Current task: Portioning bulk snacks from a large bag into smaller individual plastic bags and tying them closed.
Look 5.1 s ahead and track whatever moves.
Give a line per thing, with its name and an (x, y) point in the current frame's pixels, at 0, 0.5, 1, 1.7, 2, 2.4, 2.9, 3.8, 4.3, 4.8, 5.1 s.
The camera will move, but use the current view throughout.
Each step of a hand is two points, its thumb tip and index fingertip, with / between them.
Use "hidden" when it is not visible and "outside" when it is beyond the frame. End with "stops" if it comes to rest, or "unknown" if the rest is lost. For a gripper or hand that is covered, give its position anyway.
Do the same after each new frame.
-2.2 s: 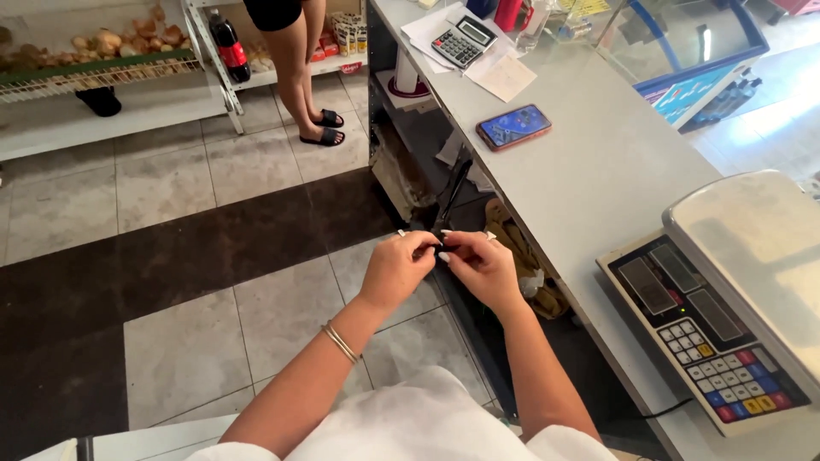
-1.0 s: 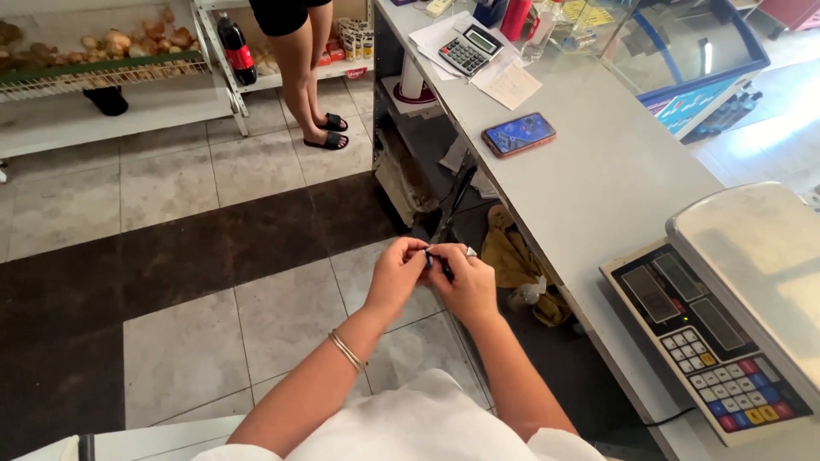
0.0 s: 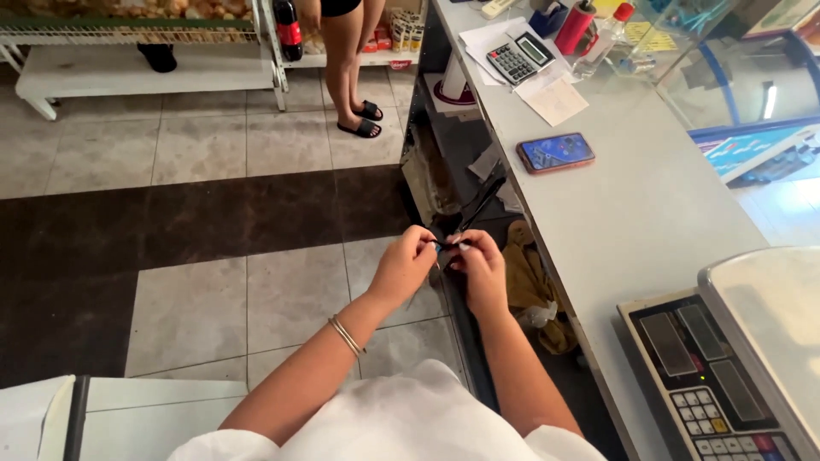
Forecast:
blue-handled scissors: (434, 254) (396, 274) (352, 259) outside outside outside outside outside outside hidden hidden
black cord: (466, 220) (483, 212) hidden hidden hidden hidden hidden hidden hidden hidden hidden
left hand: (432, 247)/(433, 244) (412, 255)/(414, 249) (353, 262)/(358, 252) outside outside unknown
right hand: (463, 246)/(460, 241) (505, 221)/(498, 219) (384, 272)/(364, 231) outside outside outside outside outside outside unknown

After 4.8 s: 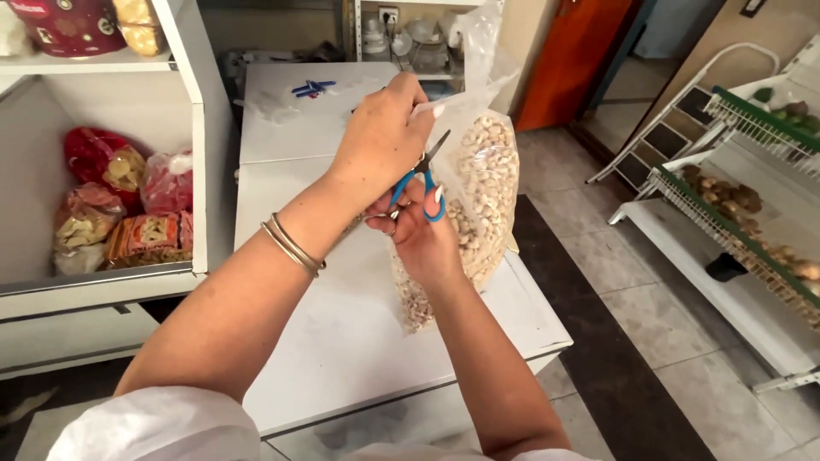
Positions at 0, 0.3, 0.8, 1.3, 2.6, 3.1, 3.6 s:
blue-handled scissors: (423, 170) (428, 178) (434, 140) (461, 104) (341, 309) (351, 235) hidden
large clear bag of pale snacks: (468, 199) (469, 200) (470, 199) (449, 201) (444, 208) stops
left hand: (417, 111)/(413, 116) (429, 101)/(412, 117) (425, 108)/(423, 116) (421, 119)/(423, 126) (334, 326)/(336, 314) (346, 328)/(349, 306) (494, 460)/outside
right hand: (433, 190)/(386, 199) (439, 198)/(393, 190) (446, 154)/(394, 146) (456, 116)/(422, 111) (343, 321)/(350, 316) (367, 364)/(373, 362) outside

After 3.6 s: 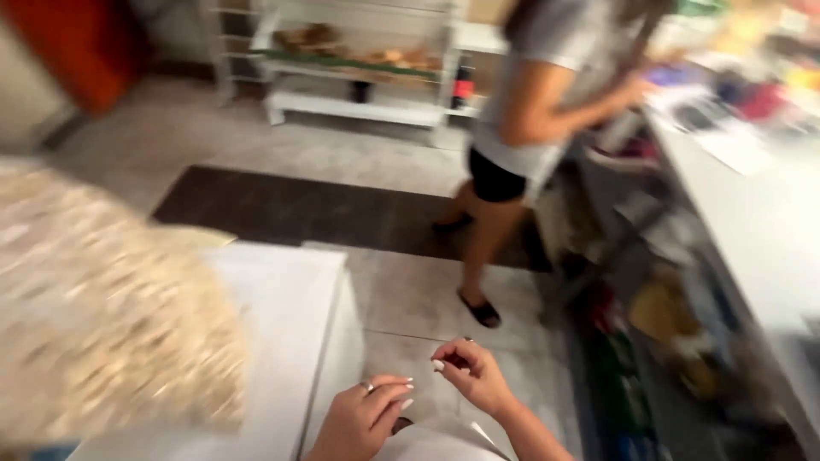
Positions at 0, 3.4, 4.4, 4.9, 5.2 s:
right hand: (436, 364)/(436, 364) outside outside outside outside

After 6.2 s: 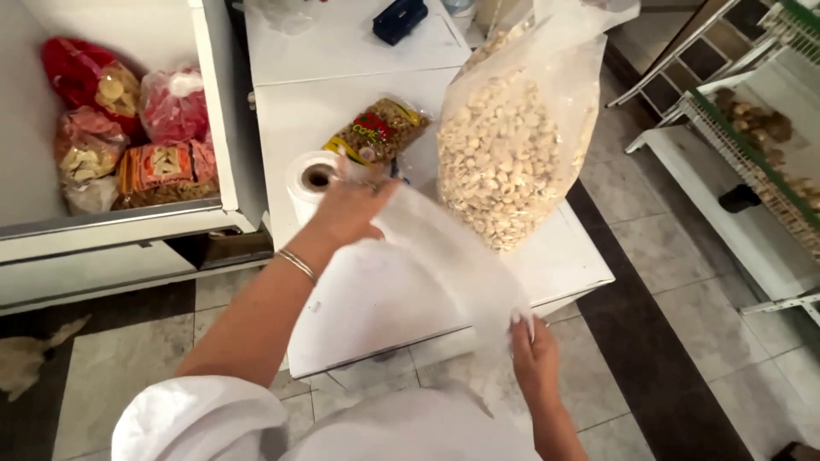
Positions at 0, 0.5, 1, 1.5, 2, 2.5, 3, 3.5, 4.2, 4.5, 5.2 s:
bunch of thin plastic bags: (461, 262) (440, 323) (462, 380) (460, 357) (475, 348) (454, 368) (468, 370) (442, 353) (470, 347) (450, 374) (462, 355)
left hand: (382, 239)/(397, 178) (397, 220)/(405, 225) (420, 231)/(429, 235) (446, 277)/(446, 274) (371, 213)/(372, 211) (366, 202)/(381, 207) (366, 194)/(376, 202) (417, 243)/(417, 250) (401, 205)/(403, 208) (385, 186)/(393, 197) (454, 268)/(442, 273)
right hand: (517, 320)/(509, 336) (491, 394)/(494, 412) (550, 388)/(549, 402) (437, 302)/(454, 269) (477, 334)/(476, 326) (483, 394)/(461, 366) (521, 414)/(519, 404) (420, 276)/(433, 248) (509, 368)/(514, 374) (491, 393)/(507, 400) (437, 308)/(467, 269)

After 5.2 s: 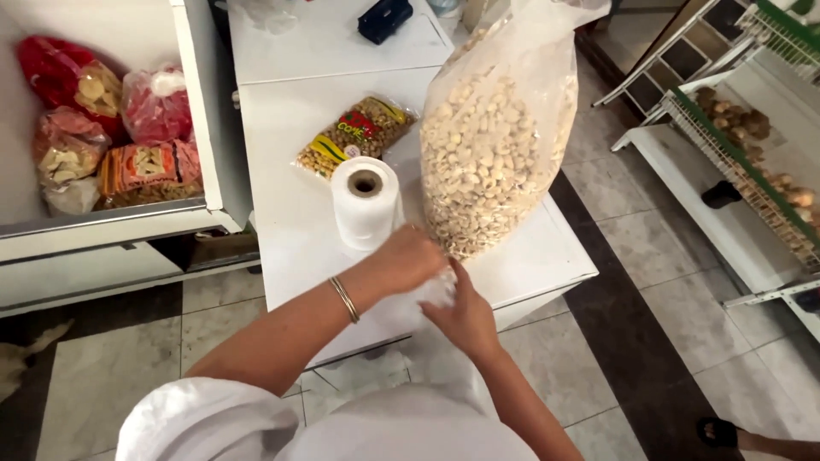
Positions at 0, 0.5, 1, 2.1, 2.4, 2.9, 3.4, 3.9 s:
bunch of thin plastic bags: (448, 352) (456, 336) (458, 350) (445, 349) (447, 319) (479, 317) (465, 320) (465, 360)
left hand: (440, 266)/(428, 271) (388, 214)/(395, 221) (381, 203)/(388, 212) (444, 266)/(444, 271) (424, 279)/(452, 236) (394, 220)/(397, 207) (382, 209)/(383, 207) (364, 163)/(373, 166)
right hand: (423, 306)/(453, 267) (457, 324)/(463, 324) (475, 378)/(467, 364) (431, 319)/(461, 264) (461, 295)/(465, 277) (513, 306)/(509, 295) (494, 332)/(492, 322) (501, 385)/(495, 380)

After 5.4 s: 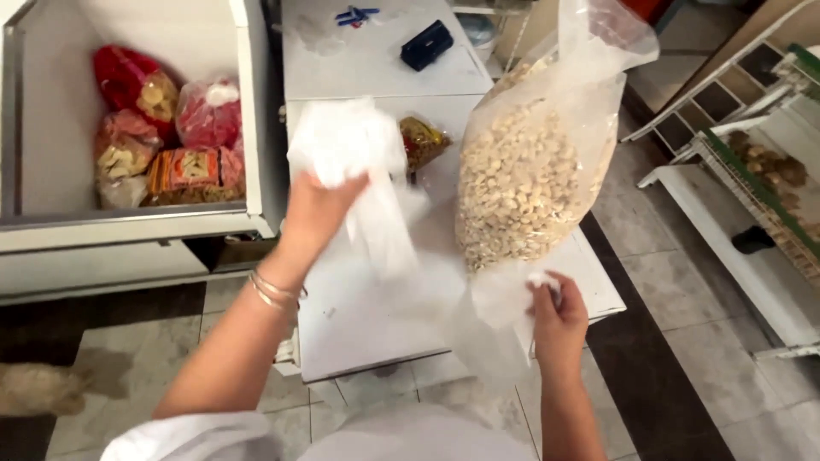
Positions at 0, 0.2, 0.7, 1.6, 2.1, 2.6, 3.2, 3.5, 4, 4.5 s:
bunch of thin plastic bags: (356, 166) (374, 86) (432, 187) (423, 179) stops
single thin plastic bag: (500, 314) (494, 350) (490, 373) (445, 287) (462, 293) (450, 326) (461, 296) (464, 326) (451, 349) (441, 339)
left hand: (369, 177)/(358, 173) (388, 97)/(411, 74) (414, 192)/(424, 132) (432, 260)/(436, 263) (457, 308)/(446, 294) (453, 308)/(452, 293) (394, 281)/(395, 276) (424, 341)/(429, 351) (404, 372)/(390, 383) (382, 337)/(371, 325)
right hand: (538, 288)/(539, 278) (521, 331)/(522, 320) (537, 350)/(544, 345) (476, 296)/(487, 266) (473, 306)/(499, 288) (443, 317)/(469, 301) (534, 314)/(549, 300) (519, 314)/(530, 300) (480, 379)/(474, 358) (509, 362)/(507, 335)

